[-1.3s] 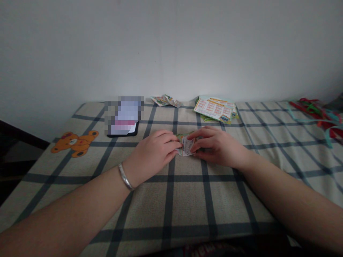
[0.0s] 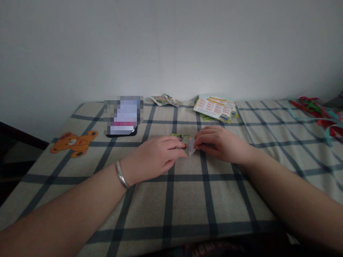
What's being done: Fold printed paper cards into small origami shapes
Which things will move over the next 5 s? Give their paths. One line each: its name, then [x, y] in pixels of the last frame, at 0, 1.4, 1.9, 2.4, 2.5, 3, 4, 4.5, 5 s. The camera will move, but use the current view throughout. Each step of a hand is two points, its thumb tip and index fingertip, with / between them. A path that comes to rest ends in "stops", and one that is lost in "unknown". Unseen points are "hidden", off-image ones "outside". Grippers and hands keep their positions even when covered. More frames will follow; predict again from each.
left hand: [177, 156]/[187, 157] [177, 158]/[189, 155] [178, 160]/[190, 155] stops
right hand: [198, 148]/[194, 150] [191, 142]/[195, 143] [191, 141]/[195, 143] [190, 140]/[195, 142] [190, 140]/[194, 141] [200, 144]/[195, 147] [200, 153]/[195, 155] [203, 149]/[195, 150] [206, 143]/[204, 145]

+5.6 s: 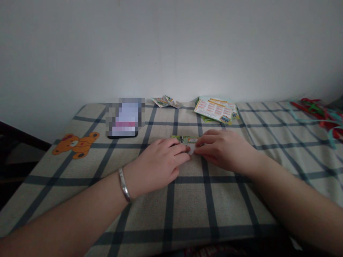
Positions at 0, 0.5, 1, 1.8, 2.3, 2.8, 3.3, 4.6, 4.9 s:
left hand: [179, 164]/[189, 160] [178, 164]/[189, 161] [176, 164]/[186, 163] [179, 160]/[182, 157] [179, 156]/[184, 152] [178, 154]/[183, 151] [177, 155]/[184, 153] [182, 160]/[185, 152] [178, 156]/[180, 155]
right hand: [202, 153]/[198, 154] [204, 151]/[202, 153] [208, 145]/[208, 148] [198, 146]/[197, 140] [198, 148]/[197, 144] [197, 151]/[193, 151] [194, 147]/[190, 146] [192, 156]/[193, 155] [195, 156]/[196, 155]

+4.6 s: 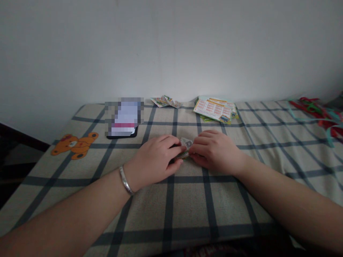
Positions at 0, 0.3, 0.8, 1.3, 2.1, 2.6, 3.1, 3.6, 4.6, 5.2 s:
left hand: [181, 160]/[185, 151] [177, 156]/[179, 154] [180, 154]/[178, 155] [180, 152]/[177, 153] [180, 149]/[178, 149] [178, 152]/[182, 151] [178, 155]/[185, 153] [180, 158]/[185, 154] [172, 154]/[181, 155] [169, 154]/[176, 158]
right hand: [191, 155]/[193, 155] [194, 155]/[195, 154] [194, 152]/[195, 153] [192, 148]/[191, 149] [192, 146]/[192, 146] [193, 146]/[191, 146] [199, 147]/[196, 149] [197, 153]/[187, 155] [207, 148]/[198, 154] [214, 147]/[203, 153]

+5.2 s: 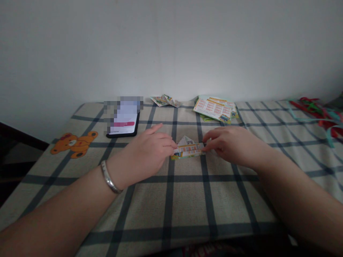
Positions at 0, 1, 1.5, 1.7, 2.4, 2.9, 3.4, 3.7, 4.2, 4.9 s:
folded printed paper card: [186, 148] [186, 148] [184, 143] [184, 141] [187, 145] [184, 146] [186, 147] [185, 146] [185, 145] [182, 150]
left hand: [169, 153]/[176, 157] [174, 152]/[177, 147] [175, 149]/[183, 133] [176, 145]/[181, 135] [178, 147]/[181, 146] [176, 154]/[176, 154] [172, 153]/[179, 153] [170, 149]/[179, 151] [170, 149]/[182, 154] [175, 154]/[180, 155]
right hand: [214, 146]/[203, 153] [196, 148]/[196, 145] [196, 146]/[197, 145] [196, 144]/[197, 140] [195, 146]/[196, 148] [193, 151]/[193, 149] [198, 147]/[193, 146] [195, 152]/[191, 151] [193, 146]/[190, 145] [191, 155]/[189, 153]

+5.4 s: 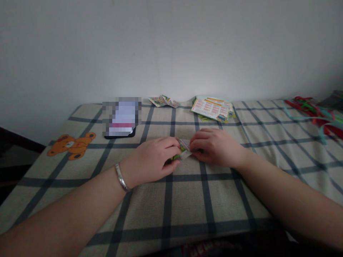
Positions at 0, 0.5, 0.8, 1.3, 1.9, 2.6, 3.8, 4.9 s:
left hand: [177, 161]/[181, 156] [179, 158]/[180, 150] [179, 153]/[179, 149] [176, 150]/[181, 143] [177, 152]/[182, 153] [176, 153]/[181, 152] [173, 152]/[178, 153] [167, 151]/[169, 154]
right hand: [194, 153]/[192, 152] [191, 152]/[193, 153] [192, 149]/[192, 150] [189, 147]/[190, 148] [188, 146]/[190, 148] [190, 152]/[187, 153] [198, 152]/[194, 154] [211, 149]/[212, 155]

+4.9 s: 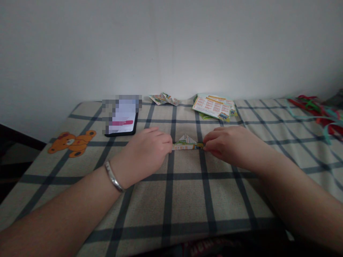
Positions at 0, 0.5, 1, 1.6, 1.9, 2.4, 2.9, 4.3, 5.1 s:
folded printed paper card: [186, 143] [185, 144] [184, 143] [180, 146] [181, 148] [183, 147] stops
left hand: [168, 149]/[170, 153] [166, 148]/[167, 153] [175, 150]/[176, 140] [176, 150]/[178, 145] [177, 149]/[176, 150] [176, 149]/[178, 149] [178, 146]/[179, 147] [179, 143]/[179, 148] [180, 147]/[180, 150]
right hand: [212, 148]/[213, 154] [197, 148]/[200, 145] [197, 147]/[200, 146] [192, 148]/[192, 148] [189, 149]/[189, 148] [190, 148]/[190, 147] [190, 148]/[189, 147] [191, 147]/[187, 145] [191, 146]/[192, 146]

